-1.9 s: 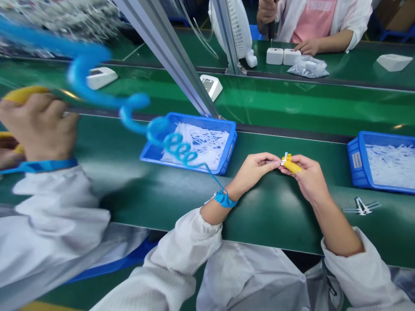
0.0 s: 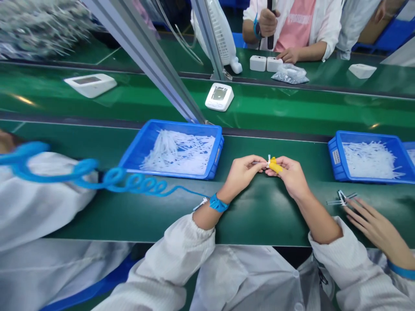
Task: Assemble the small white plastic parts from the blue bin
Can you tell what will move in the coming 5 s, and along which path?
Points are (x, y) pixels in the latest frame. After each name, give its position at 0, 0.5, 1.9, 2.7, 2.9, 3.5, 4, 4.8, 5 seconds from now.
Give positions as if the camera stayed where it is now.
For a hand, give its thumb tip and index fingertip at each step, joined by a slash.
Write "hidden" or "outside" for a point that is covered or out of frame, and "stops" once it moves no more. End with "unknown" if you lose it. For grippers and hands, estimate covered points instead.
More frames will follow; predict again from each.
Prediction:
white plastic connector with clear tubes: (268, 162) (266, 164) (266, 163) (266, 162) (266, 163) (267, 166) (299, 179) (351, 202) (351, 202)
white plastic connector with clear tubes: (202, 202) (202, 202) (202, 202) (202, 202) (202, 202) (202, 202) (202, 202) (211, 205) (229, 204)
left hand: (267, 164)/(267, 165) (267, 165)/(268, 166) (269, 165)/(265, 163) (265, 165)/(266, 157) (264, 163)/(264, 163) (268, 163)/(266, 165) (270, 186)/(271, 168) (211, 209)/(216, 205) (224, 215)/(232, 210)
right hand: (267, 164)/(268, 164) (266, 166)/(268, 166) (268, 164)/(269, 162) (271, 159)/(272, 160) (272, 159)/(271, 159) (269, 166)/(266, 163) (304, 192)/(306, 179) (261, 232)/(253, 219) (226, 217)/(226, 209)

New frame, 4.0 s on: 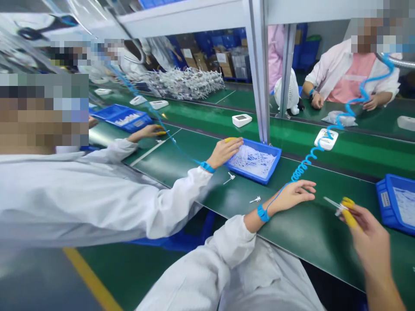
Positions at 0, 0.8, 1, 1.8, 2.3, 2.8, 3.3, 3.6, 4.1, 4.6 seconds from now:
white plastic connector with clear tubes: (338, 207) (403, 253) (403, 253) (403, 253) (403, 253) (403, 253) (403, 253) hidden hidden hidden
white plastic connector with clear tubes: (257, 200) (262, 203) (279, 204) (299, 188) (300, 185) (301, 185) (321, 179) (316, 180) (312, 181) (312, 182)
left hand: (315, 199)/(316, 188) (263, 205)/(265, 204) (277, 210)/(280, 210) (261, 169)/(261, 169) (262, 169)/(263, 171) (258, 166)/(259, 166) (314, 182)/(313, 182) (311, 178)/(309, 184) (310, 182)/(308, 186) (310, 182)/(308, 185)
right hand: (345, 216)/(347, 207) (301, 237)/(295, 225) (279, 211)/(275, 208) (299, 192)/(297, 190) (300, 189)/(297, 187) (301, 189)/(297, 186) (321, 183)/(318, 180) (318, 183)/(315, 180) (315, 182)/(313, 182) (313, 182)/(312, 182)

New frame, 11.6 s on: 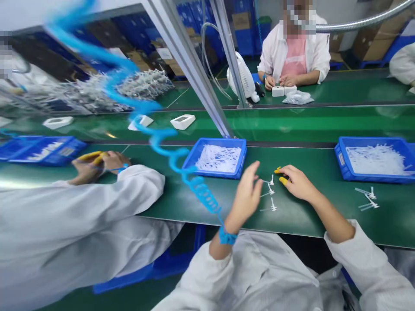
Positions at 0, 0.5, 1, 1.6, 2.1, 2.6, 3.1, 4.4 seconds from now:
white plastic connector with clear tubes: (270, 181) (270, 178) (278, 172) (282, 167) (281, 169) (281, 170) (281, 168) (357, 188)
left hand: (258, 180)/(258, 163) (232, 163)/(234, 162) (234, 150)/(235, 150) (278, 168)/(278, 167) (279, 168)/(280, 169) (279, 169)/(280, 171) (280, 169)/(280, 169) (270, 187)/(271, 188)
right hand: (281, 178)/(274, 174) (275, 183)/(271, 179) (280, 173)/(276, 169) (281, 169)/(283, 166) stops

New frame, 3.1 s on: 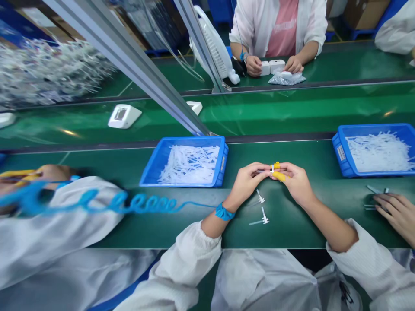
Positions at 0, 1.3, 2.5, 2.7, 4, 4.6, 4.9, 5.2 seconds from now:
white plastic connector with clear tubes: (272, 169) (361, 187) stops
white plastic connector with clear tubes: (259, 199) (261, 199) (274, 169) (273, 172) (270, 174) (269, 177) (270, 174) (272, 171)
left hand: (271, 172)/(271, 171) (261, 195)/(262, 196) (214, 165)/(220, 159) (212, 165)/(220, 162) (267, 175)/(267, 169) (265, 175)/(265, 178) (269, 175)/(267, 173) (269, 172)/(268, 173)

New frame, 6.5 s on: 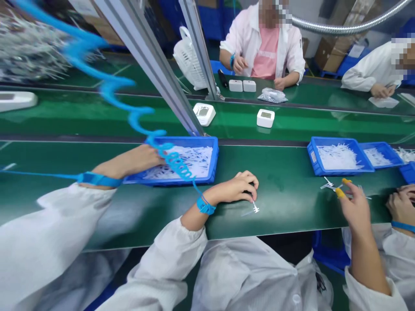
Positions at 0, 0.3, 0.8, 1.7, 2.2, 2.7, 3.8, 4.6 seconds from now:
white plastic connector with clear tubes: (312, 182) (330, 186) stops
white plastic connector with clear tubes: (254, 208) (265, 195) (254, 172) (251, 177) (252, 173) (254, 171) stops
left hand: (257, 201)/(254, 203) (259, 189)/(259, 191) (228, 155)/(229, 144) (178, 153)/(180, 146) (249, 167)/(248, 160) (250, 165)/(251, 164) (255, 172)/(255, 171) (256, 171)/(257, 174)

